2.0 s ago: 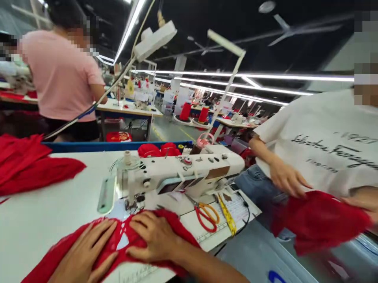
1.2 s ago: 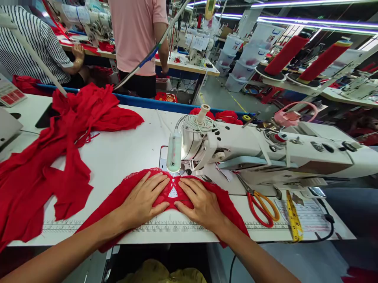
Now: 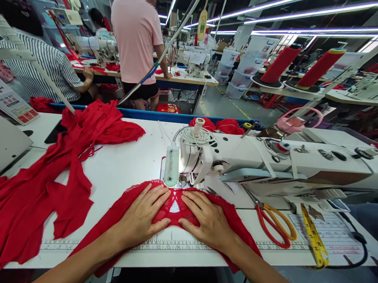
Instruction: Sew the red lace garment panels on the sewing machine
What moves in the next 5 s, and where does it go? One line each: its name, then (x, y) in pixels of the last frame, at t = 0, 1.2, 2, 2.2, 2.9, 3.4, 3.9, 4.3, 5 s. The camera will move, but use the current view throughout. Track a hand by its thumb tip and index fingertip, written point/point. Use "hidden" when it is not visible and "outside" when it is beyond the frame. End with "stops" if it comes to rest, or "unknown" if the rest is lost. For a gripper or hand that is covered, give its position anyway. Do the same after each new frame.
red lace garment with white label: (174, 212) (174, 212) (174, 211) (174, 213) (173, 216) (164, 218) (160, 235) (158, 239) (155, 233)
small pink-handled thread snips: (212, 192) (212, 192) (212, 192) (212, 192) (212, 192) (212, 192) (212, 192) (218, 203) (214, 203)
left hand: (166, 216)/(172, 192) (168, 217)/(173, 191) (168, 216)/(172, 191) (168, 216)/(172, 191) (165, 218)/(172, 193) (177, 227)/(181, 228) (167, 211)/(155, 225) (168, 207)/(170, 210) (160, 210)/(162, 209)
right hand: (182, 217)/(181, 196) (180, 220)/(181, 196) (180, 220)/(181, 196) (180, 220)/(181, 197) (180, 223)/(180, 198) (198, 195)/(193, 193) (167, 258)/(160, 246) (214, 201)/(210, 191) (217, 206)/(210, 204)

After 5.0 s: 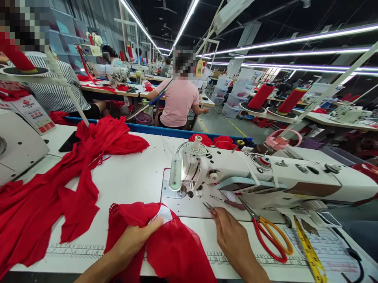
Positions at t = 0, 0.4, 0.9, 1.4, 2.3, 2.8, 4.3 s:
small pink-handled thread snips: (213, 211) (179, 224) (177, 223) (177, 222) (177, 224) (178, 224) (175, 222)
right hand: (216, 215)/(209, 213) (181, 228)/(180, 234) (179, 226)/(179, 234) (178, 225)/(177, 232) (178, 227)/(178, 234) (179, 227)/(178, 233) (176, 225)/(174, 233)

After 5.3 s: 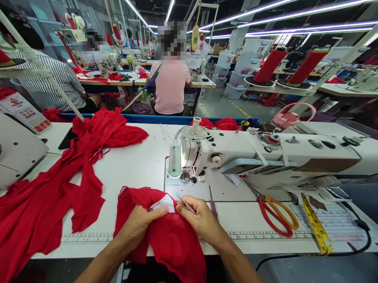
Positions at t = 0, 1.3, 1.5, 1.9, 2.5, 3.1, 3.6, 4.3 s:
red lace garment with white label: (158, 226) (153, 222) stops
small pink-handled thread snips: (187, 206) (187, 202) (187, 205) (193, 214) (186, 221) stops
left hand: (170, 204)/(170, 199) (166, 209)/(169, 219) (164, 208)/(165, 210) (165, 208)/(164, 203) (168, 208)/(167, 204) (170, 208)/(168, 204) (170, 208)/(169, 205) (171, 209)/(171, 205)
right hand: (177, 204)/(183, 215) (176, 204)/(180, 213) (175, 205)/(180, 214) (182, 216)/(181, 209) (184, 222)/(183, 220) (183, 222)/(182, 222) (183, 221)/(182, 220) (186, 222)/(185, 223)

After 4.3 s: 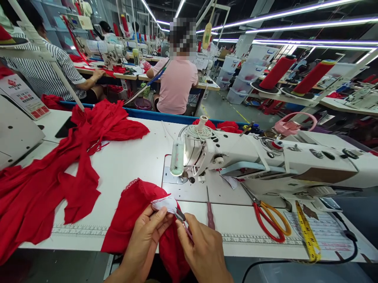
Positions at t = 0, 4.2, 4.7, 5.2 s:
red lace garment with white label: (147, 221) hidden (174, 253) (117, 219)
small pink-handled thread snips: (183, 219) (235, 175) (235, 175) hidden

